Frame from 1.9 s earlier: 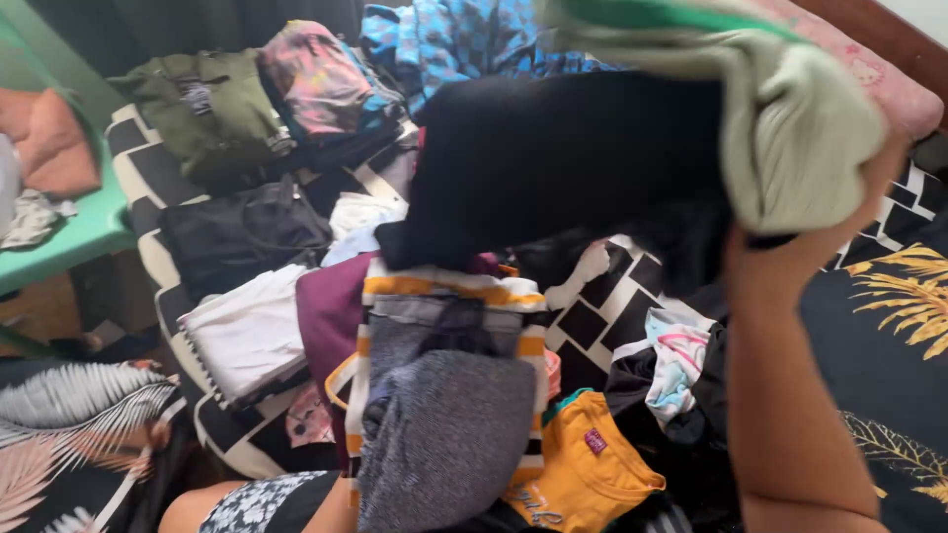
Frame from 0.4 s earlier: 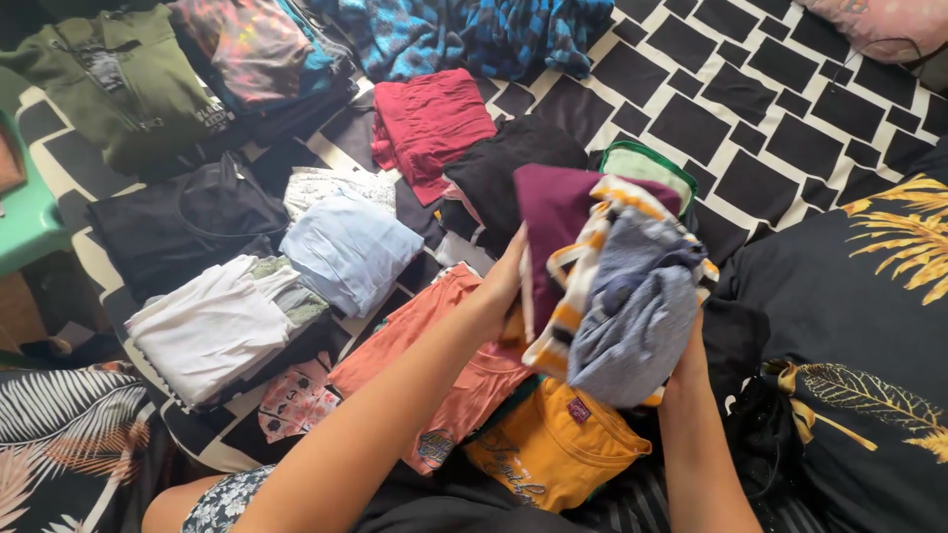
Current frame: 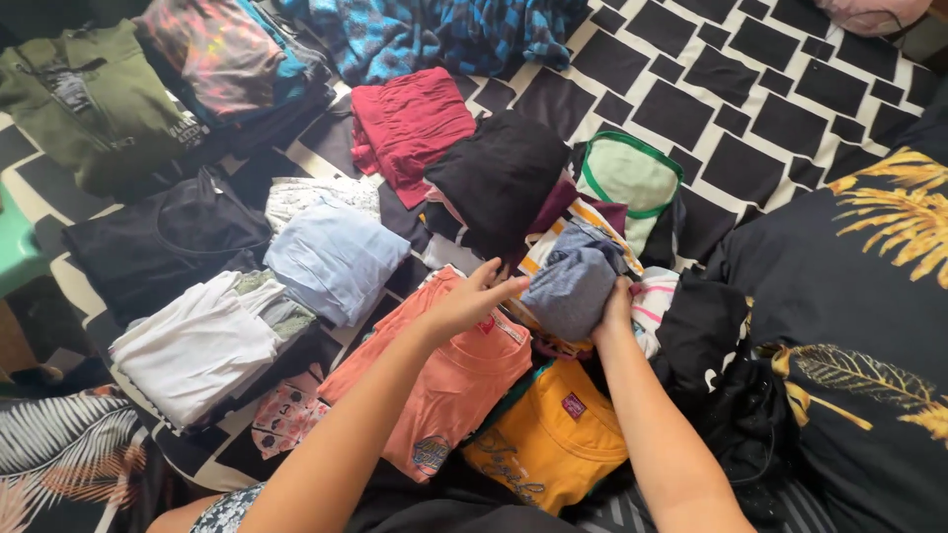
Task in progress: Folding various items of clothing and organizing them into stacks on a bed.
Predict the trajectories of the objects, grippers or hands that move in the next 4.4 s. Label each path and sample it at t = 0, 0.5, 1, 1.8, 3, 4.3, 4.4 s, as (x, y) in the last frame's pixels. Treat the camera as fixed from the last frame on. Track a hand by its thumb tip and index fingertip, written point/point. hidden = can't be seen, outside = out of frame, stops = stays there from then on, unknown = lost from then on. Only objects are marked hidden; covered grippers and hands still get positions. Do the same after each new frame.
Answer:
heathered blue-grey top: (575, 278) (582, 244) (587, 273) stops
pale green top with green trim: (628, 181) (628, 181) (628, 181) (675, 140) outside outside outside
stack of yellow-striped and maroon clothes: (560, 237) (559, 255) (605, 288) stops
left hand: (522, 282)/(498, 263) (477, 380)/(468, 314) (464, 373)/(457, 308) (469, 378)/(457, 312) outside outside outside
right hand: (619, 272)/(596, 267) (544, 260)/(586, 226) (650, 210)/(655, 213) (708, 127)/(688, 110) outside outside outside

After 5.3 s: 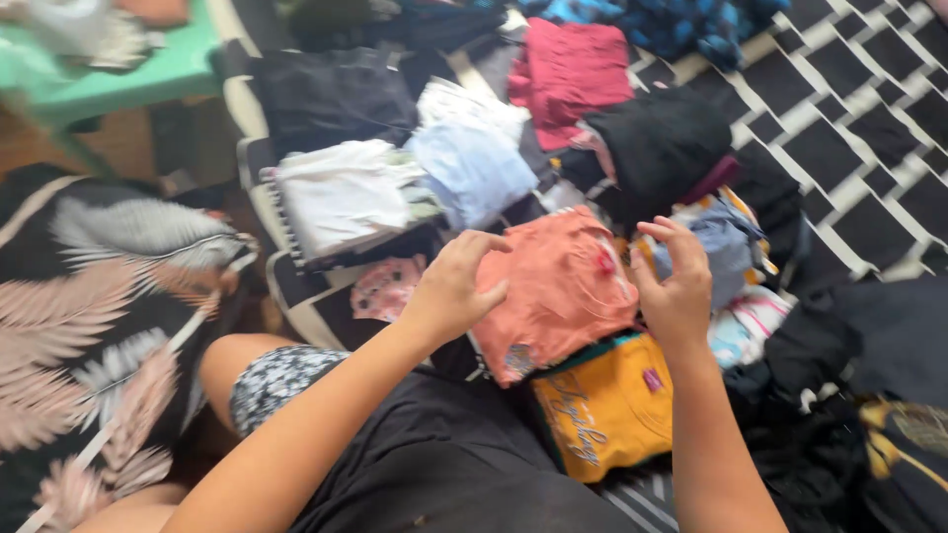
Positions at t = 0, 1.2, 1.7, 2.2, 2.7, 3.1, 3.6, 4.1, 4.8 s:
heathered blue-grey top: (718, 249) (573, 235) (350, 285) (292, 325) (328, 387) (312, 399) (325, 368) outside (2, 373)
left hand: (500, 287)/(502, 249) (506, 235)/(555, 240) (351, 298)/(358, 268) (121, 370)/(193, 309) (268, 429)/(275, 414) (225, 438)/(265, 417) (211, 441)/(188, 408) outside outside
right hand: (633, 254)/(644, 228) (600, 309)/(605, 271) (403, 298)/(404, 249) (440, 249)/(397, 253) (406, 360)/(384, 334) (379, 358)/(368, 340) (366, 244)/(327, 266) (62, 359)/(47, 294) (161, 248)/(154, 241)

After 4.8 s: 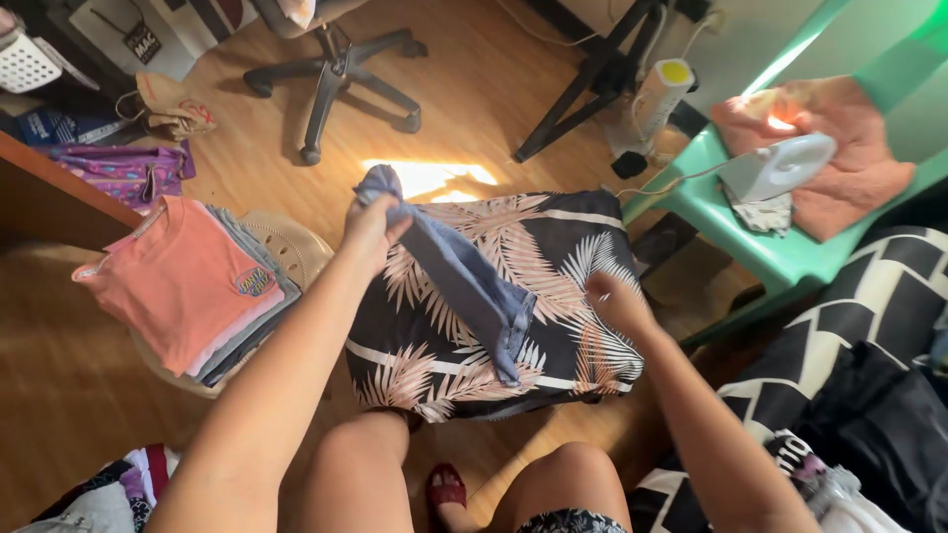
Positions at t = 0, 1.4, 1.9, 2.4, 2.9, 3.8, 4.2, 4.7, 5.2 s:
heathered blue-grey top: (459, 274) (491, 276) (481, 284) (485, 298) (491, 297) (483, 301) (481, 291) (485, 298) (497, 297)
left hand: (396, 199)/(388, 188) (403, 344)/(374, 324) (390, 334)/(352, 328) (386, 337)/(348, 328) (433, 313)/(422, 289) (386, 341)/(389, 311) (389, 327)/(388, 309) (401, 337)/(401, 323) (430, 240)/(431, 219)
right hand: (578, 298)/(581, 289) (632, 343)/(651, 338) (616, 340)/(615, 341) (615, 374)/(615, 392) (552, 316)/(547, 284) (561, 312)/(574, 282) (578, 338)/(587, 328) (603, 357)/(604, 354) (598, 283)/(616, 255)

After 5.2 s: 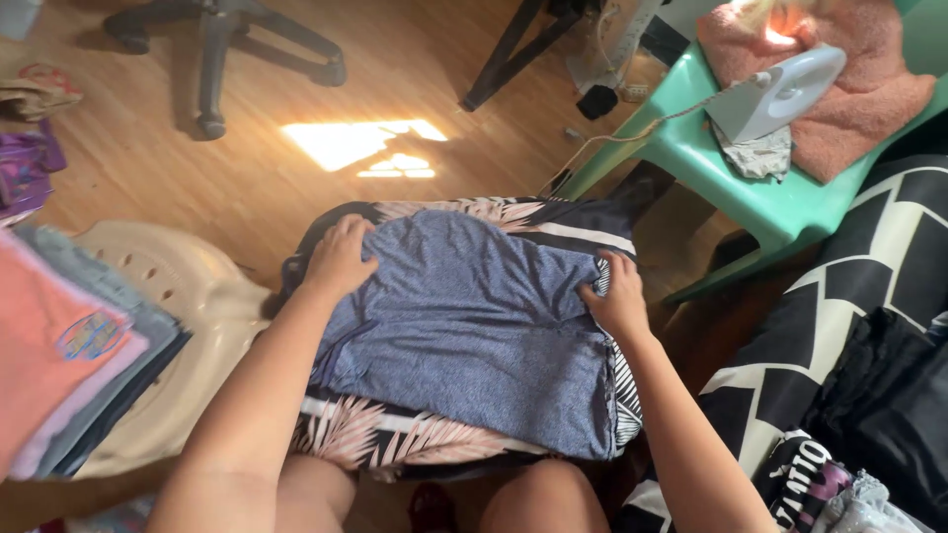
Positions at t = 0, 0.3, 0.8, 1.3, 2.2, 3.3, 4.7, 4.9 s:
heathered blue-grey top: (467, 326) (478, 337) (454, 351) (446, 355) (451, 360) (432, 354) (467, 319) (470, 319)
left hand: (374, 263)/(371, 236) (394, 254)/(393, 223) (338, 287)/(345, 274) (342, 369)/(342, 352) (339, 368)/(337, 342) (338, 331)/(358, 330) (403, 351)/(433, 322) (405, 351)/(425, 318)
right hand: (586, 291)/(605, 255) (584, 290)/(587, 269) (621, 334)/(629, 335) (537, 358)/(547, 353) (512, 452)/(527, 439) (542, 398)/(575, 382) (522, 352)/(534, 331) (459, 354)/(464, 338)

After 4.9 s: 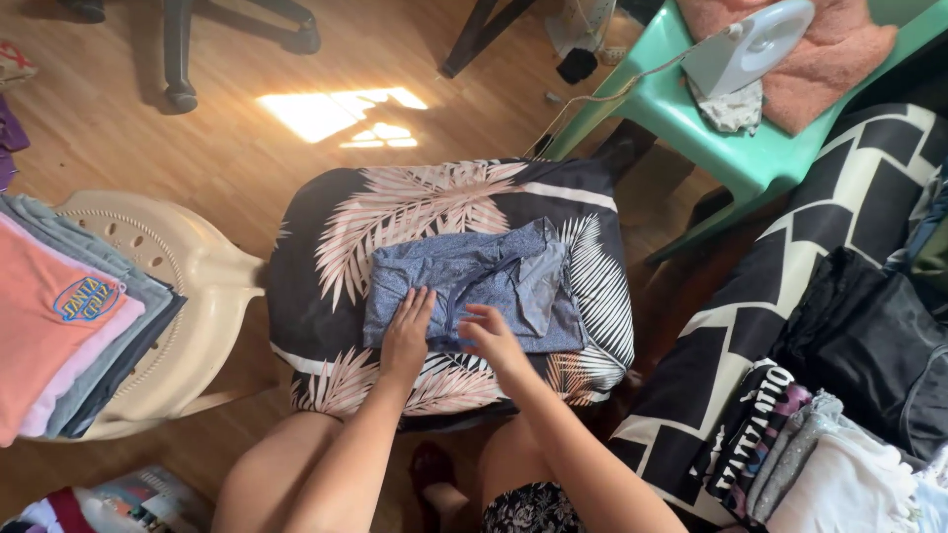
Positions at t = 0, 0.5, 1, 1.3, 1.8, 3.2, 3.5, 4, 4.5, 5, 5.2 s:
heathered blue-grey top: (474, 289) (489, 284) (506, 288) (506, 283) (517, 288) (576, 409) outside outside outside outside outside
left hand: (413, 322)/(431, 289) (456, 320)/(456, 285) (510, 337)/(507, 311) (476, 297)/(448, 277) (490, 311)/(470, 280) (469, 354)/(500, 359) (553, 438)/(575, 457) outside outside outside outside
right hand: (465, 322)/(469, 307) (437, 283)/(437, 286) (548, 284)/(539, 295) (530, 290)/(558, 281) (572, 278)/(583, 270) outside/(708, 531) outside outside outside outside outside

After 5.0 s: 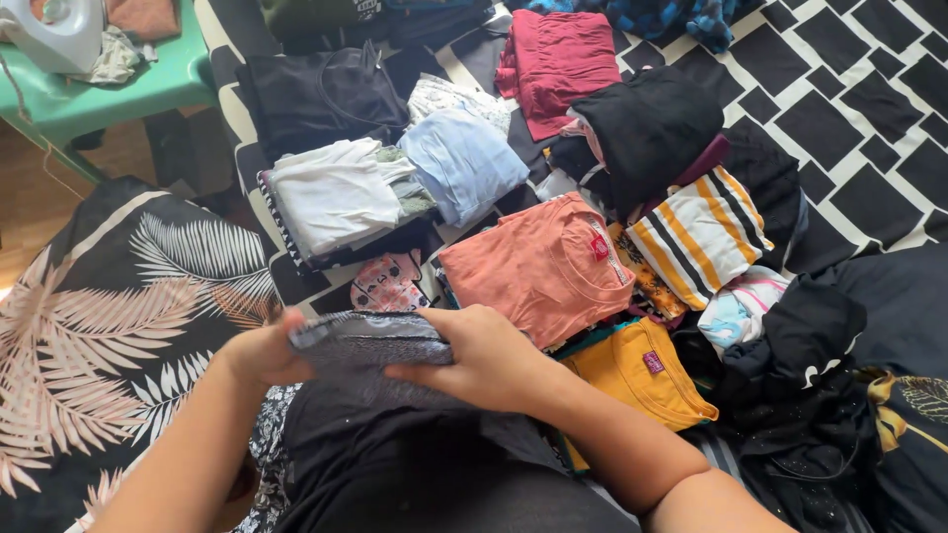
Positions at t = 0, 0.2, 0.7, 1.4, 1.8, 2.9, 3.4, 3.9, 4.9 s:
heathered blue-grey top: (378, 352) (401, 345) (374, 331) (308, 368) (324, 360) (488, 288) (415, 255) (299, 231) (300, 248)
folded light blue and white clothes bundle: (462, 160) (462, 160) (462, 160) (462, 160) (462, 160) (462, 160) (462, 160) (465, 164) (516, 30)
left hand: (291, 310)/(371, 336) (327, 354)/(409, 318) (332, 338)/(356, 336) (243, 346)/(240, 331) (284, 334)/(303, 336) (402, 280)/(389, 273) (395, 235)/(411, 235) (276, 231)/(294, 225) (273, 245)/(299, 244)
right hand: (390, 380)/(397, 339) (404, 363)/(409, 331) (375, 372)/(371, 350) (286, 393)/(304, 312) (307, 391)/(310, 314) (507, 236)/(505, 212) (411, 179)/(401, 151) (472, 149)/(483, 143) (568, 29)/(551, 31)

